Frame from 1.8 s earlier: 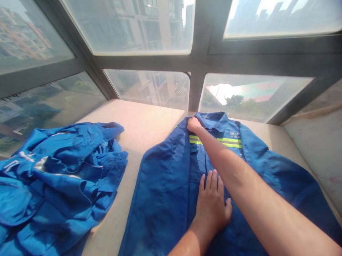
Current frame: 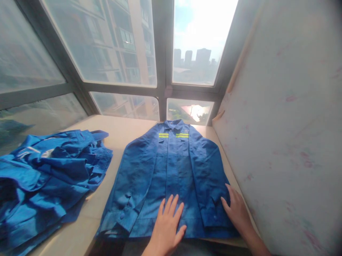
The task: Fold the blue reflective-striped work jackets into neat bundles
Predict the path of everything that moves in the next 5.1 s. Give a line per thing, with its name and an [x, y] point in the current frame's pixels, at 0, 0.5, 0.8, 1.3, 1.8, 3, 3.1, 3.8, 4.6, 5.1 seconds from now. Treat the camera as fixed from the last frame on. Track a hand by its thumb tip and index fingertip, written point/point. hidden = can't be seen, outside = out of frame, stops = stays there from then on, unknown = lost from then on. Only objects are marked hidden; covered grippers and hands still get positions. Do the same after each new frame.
blue reflective-striped work jacket: [171, 178] [171, 178] [171, 178] [169, 181] [169, 180] [173, 179] [173, 180] [166, 184] [165, 184] [163, 186]
left hand: [181, 227]/[185, 205] [240, 242]/[228, 209] [233, 238]/[229, 213] [233, 231]/[229, 226] [238, 228]/[239, 229] [225, 238]/[222, 214] [221, 236]/[220, 213] [170, 224]/[173, 225] [168, 232]/[170, 240] [168, 239]/[169, 246]
right hand: [222, 197]/[223, 187] [231, 207]/[229, 202] [232, 208]/[229, 205] [238, 212]/[232, 210] [239, 213]/[233, 211] unknown

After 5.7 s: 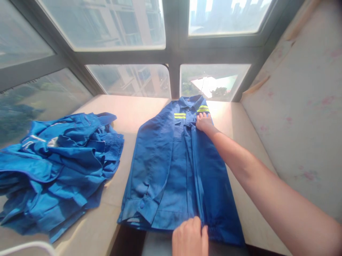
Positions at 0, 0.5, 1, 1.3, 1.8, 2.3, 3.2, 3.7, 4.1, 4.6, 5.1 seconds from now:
blue reflective-striped work jacket: [183, 168] [185, 167] [203, 171] [203, 170] [204, 169] [218, 166] [218, 161] [214, 164] [204, 169] [197, 156] [197, 156]
left hand: [199, 228]/[200, 234] [122, 214]/[115, 207] [167, 222]/[158, 215] [165, 222]/[162, 216] [171, 229]/[169, 218] [231, 225]/[235, 218] [230, 229]/[241, 212] [232, 246]/[227, 217] [213, 217]/[215, 197] [221, 216]/[220, 189] [220, 205]/[222, 195]
right hand: [196, 121]/[196, 117] [181, 144]/[183, 135] [192, 134]/[196, 135] [147, 138]/[153, 133] [159, 129]/[157, 127] [207, 122]/[205, 119] [196, 129]/[198, 121] [195, 130]/[197, 122] [185, 135]/[187, 126] [170, 131]/[171, 123] [167, 115]/[169, 112]

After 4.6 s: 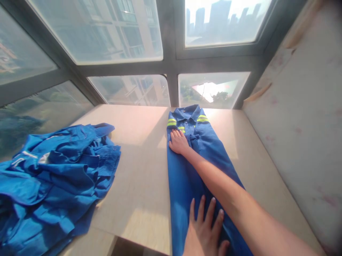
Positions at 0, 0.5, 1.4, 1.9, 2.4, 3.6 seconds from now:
blue reflective-striped work jacket: [202, 178] [202, 178] [202, 178] [202, 178] [202, 178] [191, 194]
left hand: [228, 247]/[225, 213] [226, 230]/[228, 218] [223, 226]/[221, 213] [221, 231]/[219, 203] [196, 202]/[197, 187] outside
right hand: [169, 142]/[171, 132] [166, 125]/[169, 120] [197, 122]/[200, 116] [210, 126]/[210, 122] [230, 181]/[222, 171] [248, 241]/[233, 229]

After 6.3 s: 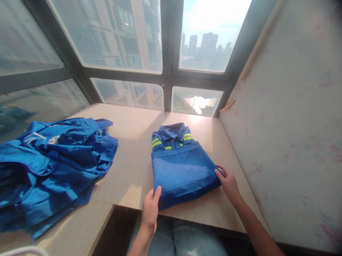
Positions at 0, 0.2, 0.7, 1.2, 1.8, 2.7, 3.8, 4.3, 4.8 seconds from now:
blue reflective-striped work jacket: [182, 166] [181, 171] [183, 171] [183, 169] [183, 168] [184, 187] [184, 191] [180, 159] [177, 154]
left hand: [160, 187]/[164, 187] [161, 195]/[161, 201] [156, 183]/[155, 183] [158, 179]/[151, 173] [172, 169]/[173, 157] [170, 188]/[172, 172] [184, 182]/[190, 175] [148, 153]/[158, 157] [157, 156]/[154, 152]
right hand: [215, 170]/[214, 166] [216, 183]/[217, 178] [213, 174]/[213, 173] [205, 157]/[206, 153] [197, 163]/[194, 155] [200, 178]/[196, 168] [203, 219]/[191, 215] unknown

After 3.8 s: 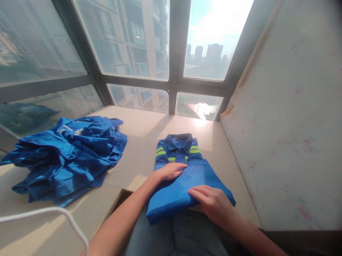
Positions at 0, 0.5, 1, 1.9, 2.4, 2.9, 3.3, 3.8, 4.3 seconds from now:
blue reflective-striped work jacket: [183, 178] [181, 153] [179, 151] [182, 156] [188, 161] [197, 155] [206, 140] [210, 132] [209, 131]
left hand: [183, 172]/[189, 167] [154, 146]/[162, 150] [161, 151]/[159, 148] [172, 159]/[170, 151] [176, 165]/[174, 156] [159, 165]/[156, 157] stops

